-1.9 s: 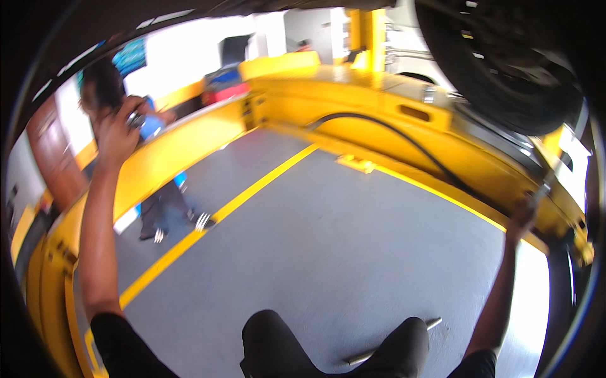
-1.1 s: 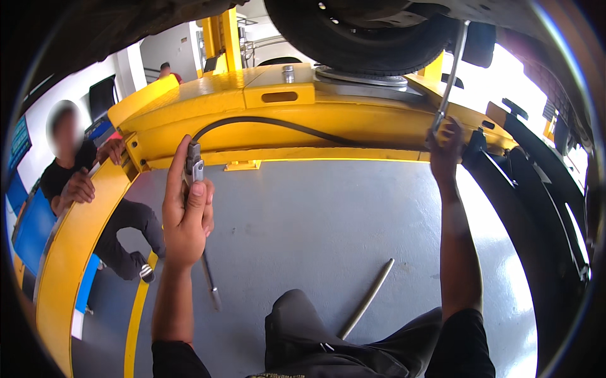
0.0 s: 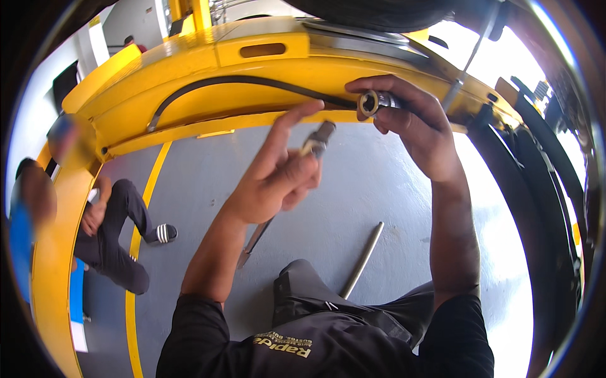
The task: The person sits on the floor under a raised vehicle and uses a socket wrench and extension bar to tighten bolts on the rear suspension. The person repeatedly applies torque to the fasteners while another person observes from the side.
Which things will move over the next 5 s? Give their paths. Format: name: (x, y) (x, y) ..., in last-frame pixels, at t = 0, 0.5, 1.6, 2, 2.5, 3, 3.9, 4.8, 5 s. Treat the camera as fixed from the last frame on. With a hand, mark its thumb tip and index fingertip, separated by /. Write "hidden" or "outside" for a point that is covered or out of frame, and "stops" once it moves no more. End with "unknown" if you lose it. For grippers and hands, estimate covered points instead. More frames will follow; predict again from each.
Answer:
chrome breaker bar with knurled handle: (282, 194) (377, 212) (368, 263) (389, 237) (388, 104) (402, 46) (424, 45) (390, 76) (433, 62)
short chrome socket: (375, 102) (427, 209) (432, 245) (470, 199) outside hidden hidden outside hidden
left hand: (311, 155)/(319, 112) (396, 226)/(382, 202) (395, 229)/(409, 232) (423, 177)/(430, 183) (387, 10)/(400, 22) outside outside outside outside
right hand: (369, 119)/(357, 97) (404, 179)/(407, 180) (427, 227)/(401, 227) (456, 175)/(436, 172) (459, 151)/(444, 142) (467, 116)/(463, 110) (458, 99)/(459, 89) (426, 155)/(393, 149) (457, 150)/(422, 138)

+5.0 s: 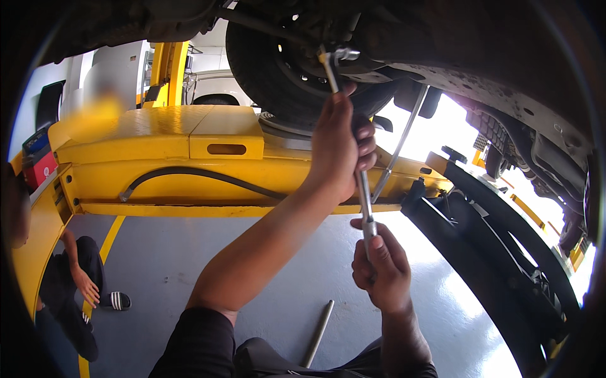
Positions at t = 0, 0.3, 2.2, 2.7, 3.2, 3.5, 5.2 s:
chrome breaker bar with knurled handle: (361, 165) (379, 155) (373, 174) (376, 165) (359, 156) (362, 158) (231, 114)
chrome breaker bar with knurled handle: (402, 140) (402, 140) hidden hidden hidden hidden (365, 149)
short chrome socket: (348, 55) (361, 42) hidden hidden hidden hidden hidden
left hand: (342, 96)/(358, 93) (367, 77)/(382, 90) (385, 195)/(370, 201) (381, 189)/(366, 211) (365, 192)/(348, 216) (370, 190)/(354, 217) (343, 12)/(346, 24)
right hand: (380, 232)/(354, 226) (398, 213)/(370, 206) unknown

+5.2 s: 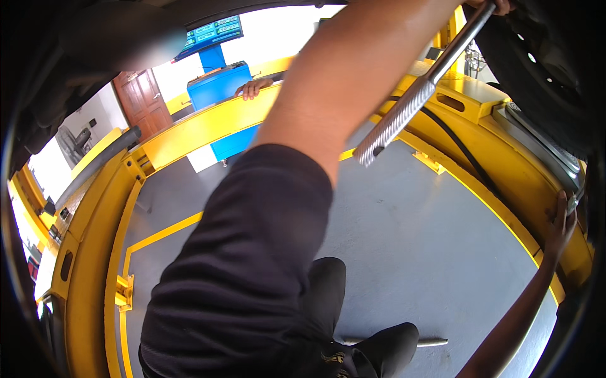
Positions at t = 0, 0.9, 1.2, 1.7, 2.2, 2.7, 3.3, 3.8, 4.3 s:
chrome breaker bar with knurled handle: (441, 66) (496, 81) (513, 89) (528, 105) (529, 118) (519, 105) (517, 95) (509, 126) (502, 86)
chrome breaker bar with knurled handle: (578, 189) hidden hidden hidden (581, 218) (575, 185) (585, 164) hidden (584, 156)
right hand: (563, 195)/(559, 196) (561, 189)/(553, 199) (563, 189)/(554, 199) (563, 194)/(557, 200) (567, 213)/(573, 197) (561, 182)/(558, 184) (561, 177)/(556, 182) (561, 177)/(554, 175) (565, 185)/(553, 177)

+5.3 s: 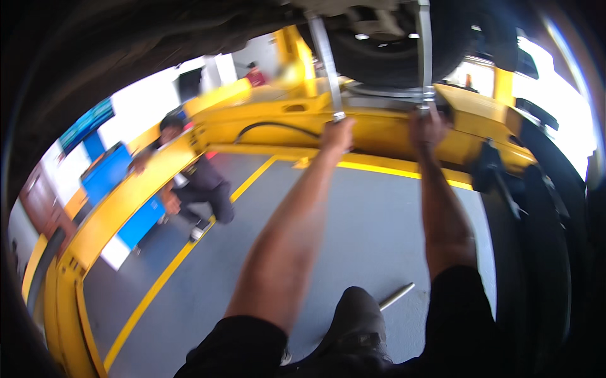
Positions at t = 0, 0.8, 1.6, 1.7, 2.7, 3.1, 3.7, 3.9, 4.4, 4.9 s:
chrome breaker bar with knurled handle: (330, 76) (337, 74) (339, 74) (342, 73) (337, 74) (337, 80) (330, 87) stops
chrome breaker bar with knurled handle: (426, 68) (435, 69) (435, 83) (439, 84) (435, 82) (434, 84) stops
left hand: (353, 118)/(345, 131) (353, 123)/(352, 132) (355, 116)/(354, 127) (359, 115)/(358, 126) (356, 117)/(355, 127) (353, 128)/(351, 135) stops
right hand: (417, 109)/(427, 105) (421, 104)/(429, 101) (422, 101)/(434, 96) (427, 101)/(438, 95) (422, 102)/(433, 96) stops

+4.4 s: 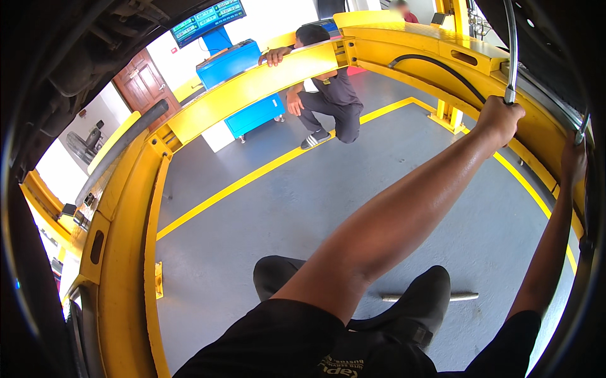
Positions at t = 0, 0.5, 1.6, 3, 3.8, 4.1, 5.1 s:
chrome breaker bar with knurled handle: (513, 62) (515, 63) (516, 75) (508, 60) (543, 75) (499, 64) (522, 64)
left hand: (520, 112)/(514, 118) (522, 112)/(516, 119) (514, 93)/(515, 119) (520, 109)/(507, 119) unknown

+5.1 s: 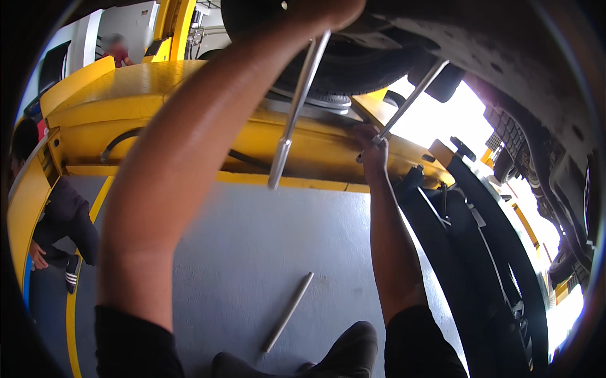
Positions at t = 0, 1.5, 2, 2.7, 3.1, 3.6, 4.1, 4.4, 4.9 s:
chrome breaker bar with knurled handle: (299, 97) (273, 91) (274, 97) (271, 97) (271, 99) (270, 101) (265, 96) (261, 103) (250, 97)
chrome breaker bar with knurled handle: (407, 104) (388, 77) (391, 78) (392, 79) (403, 85) (418, 125) (434, 149) (436, 147) (417, 174)
right hand: (362, 131)/(359, 129) (380, 98)/(367, 103) (386, 97)/(374, 100) (388, 96)/(377, 95) (397, 101)/(385, 106) (422, 131)/(411, 128) (433, 135)/(427, 125) (437, 130)/(427, 131) (429, 149)/(423, 147)

